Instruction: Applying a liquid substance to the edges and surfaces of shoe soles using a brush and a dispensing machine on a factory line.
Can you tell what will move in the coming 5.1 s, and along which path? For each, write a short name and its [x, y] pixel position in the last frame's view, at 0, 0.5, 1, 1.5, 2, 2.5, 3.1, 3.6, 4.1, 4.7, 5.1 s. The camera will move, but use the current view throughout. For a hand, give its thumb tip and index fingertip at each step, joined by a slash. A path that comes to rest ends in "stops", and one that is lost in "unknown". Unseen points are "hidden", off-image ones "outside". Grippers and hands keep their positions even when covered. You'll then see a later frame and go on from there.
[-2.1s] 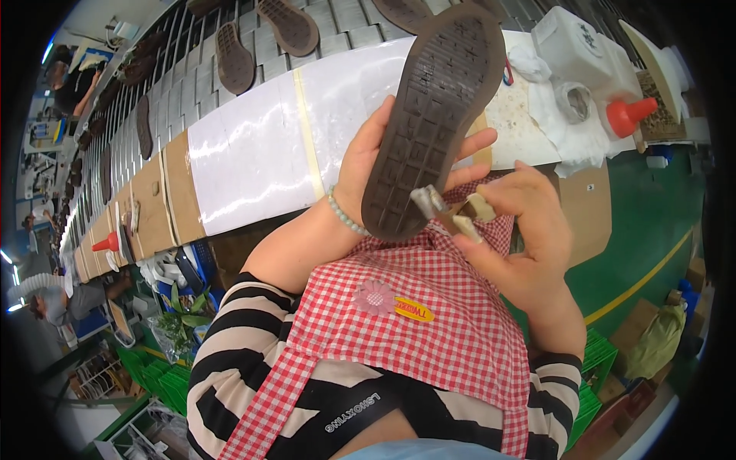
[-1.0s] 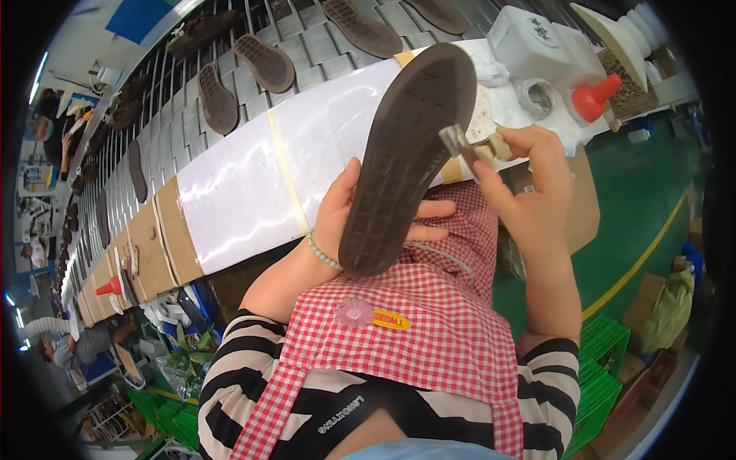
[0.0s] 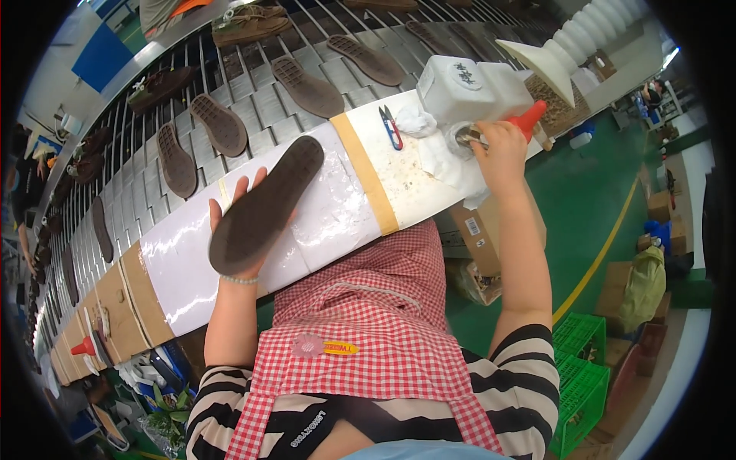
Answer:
small metal-clamp brush: [474, 137] [495, 149] [326, 242] [318, 261] [322, 290] [337, 288] [341, 259] [351, 245] [368, 215] [386, 175] [376, 181]
brown rubber shoe sole: [267, 207] [304, 219] [327, 199] [331, 205] [331, 212] [338, 218] [314, 195] [313, 189] [325, 198] [328, 207] [260, 207]
left hand: [210, 200]/[243, 170] [263, 210]/[312, 197] [296, 197]/[343, 188] [310, 200]/[340, 191] [310, 198]/[340, 193] [319, 201]/[356, 197] [287, 185]/[330, 167] [284, 188]/[329, 165] [364, 228]/[354, 195] [282, 209]/[341, 194] [224, 204]/[263, 178]
right hand: [476, 143]/[480, 124] [500, 147]/[505, 135] [360, 249]/[337, 226] [351, 268]/[326, 249] [355, 287]/[328, 277] [365, 283]/[342, 276] [361, 276]/[359, 237] [373, 254]/[374, 224] [386, 228]/[391, 196] [403, 188]/[412, 154] [394, 194]/[400, 157]

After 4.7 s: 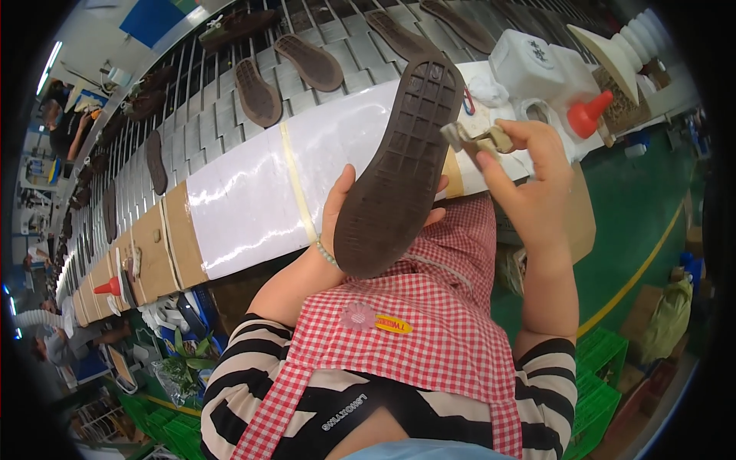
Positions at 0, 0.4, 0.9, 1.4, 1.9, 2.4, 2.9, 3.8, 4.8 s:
small metal-clamp brush: [473, 141] [460, 146] [453, 165] [533, 154] [586, 139] [553, 125] [566, 128] [419, 191] [392, 252]
brown rubber shoe sole: [400, 167] [320, 157] [210, 137] stops
brown rubber shoe sole: [156, 161] [156, 161] [156, 161] [161, 149] [176, 107] [276, 127] [392, 168] [413, 170] [408, 176]
left hand: [350, 161]/[417, 155] [284, 150]/[332, 126] [191, 138]/[204, 128] [174, 162]/[169, 163] [154, 160]/[186, 104] [242, 148]/[288, 110] [368, 171]/[405, 164] [388, 181]/[431, 180] [396, 173]/[434, 172]
right hand: [488, 159]/[503, 124] [477, 163]/[490, 125] [468, 184]/[473, 146] [546, 174]/[557, 139] [592, 144]/[600, 126] [558, 134]/[562, 115] [572, 145]/[582, 115] [455, 207]/[438, 174] [425, 273]/[402, 267]

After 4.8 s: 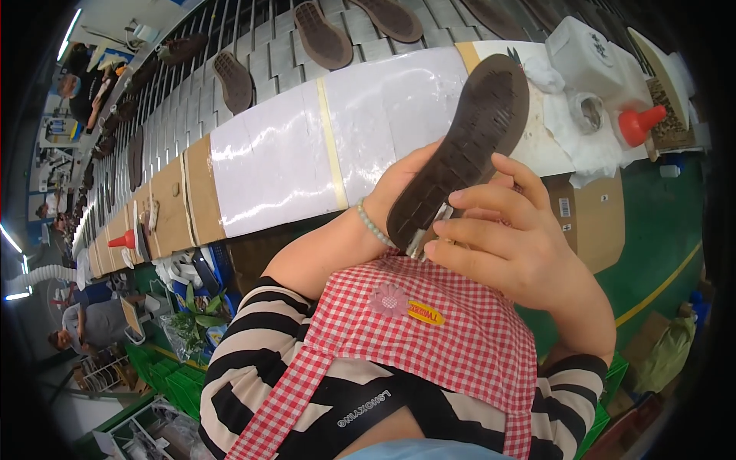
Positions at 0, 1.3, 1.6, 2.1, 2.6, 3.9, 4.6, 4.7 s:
small metal-clamp brush: [431, 231] [478, 197] [499, 177] [539, 136] [612, 122] [439, 171] [422, 211] [419, 214]
brown rubber shoe sole: [462, 149] [458, 133] [469, 136] [470, 149] [367, 98] [451, 133] [438, 141] [441, 143]
left hand: [442, 140]/[484, 146] [429, 128]/[477, 118] [437, 137]/[483, 130] [435, 148]/[483, 148] [299, 70]/[338, 35] [426, 117]/[468, 105] [419, 113]/[471, 112] [422, 114]/[471, 115]
right hand: [464, 259]/[441, 249] [493, 219]/[514, 187] [512, 199]/[536, 168] [551, 156]/[571, 128] [618, 132]/[632, 118] [469, 196]/[464, 157] [457, 226]/[443, 196] [454, 232]/[437, 206]

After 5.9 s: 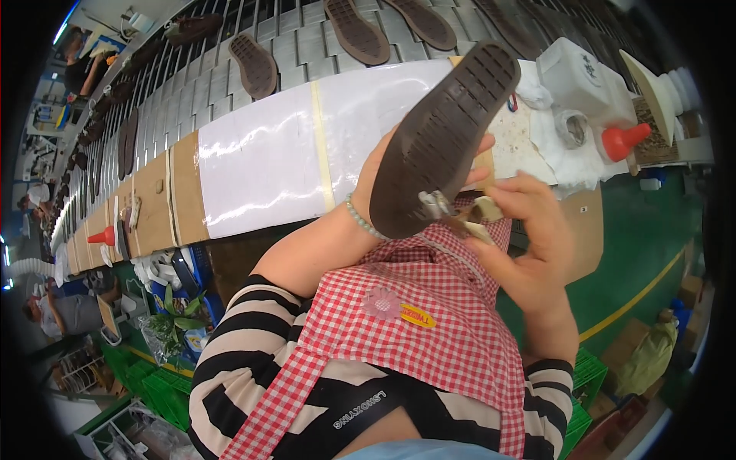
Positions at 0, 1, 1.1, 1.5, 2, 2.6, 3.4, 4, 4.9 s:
small metal-clamp brush: [455, 214] [503, 176] [490, 184] [453, 200] [482, 166] [544, 125] [479, 145] [459, 120] [409, 83]
brown rubber shoe sole: [440, 140] [449, 142] [452, 144] [457, 160] [460, 179] [455, 171] [280, 94] [294, 53] [294, 53]
brown rubber shoe sole: [130, 143] [130, 143] [130, 143] [130, 143] [130, 143] [130, 143] [130, 143] [130, 143] [137, 113]
left hand: [435, 127]/[468, 117] [472, 191]/[488, 135] [483, 186]/[488, 131] [459, 170]/[476, 144] [455, 178]/[483, 157] [421, 132]/[481, 146] [230, 100]/[271, 66] [190, 93]/[187, 93] [153, 122]/[153, 136]
right hand: [471, 240]/[488, 196] [510, 200]/[537, 168] [505, 208]/[529, 175] [476, 219]/[492, 182] [493, 191]/[503, 153] [546, 156]/[570, 121] [493, 170]/[508, 131] [476, 141]/[476, 106] [429, 102]/[423, 67]

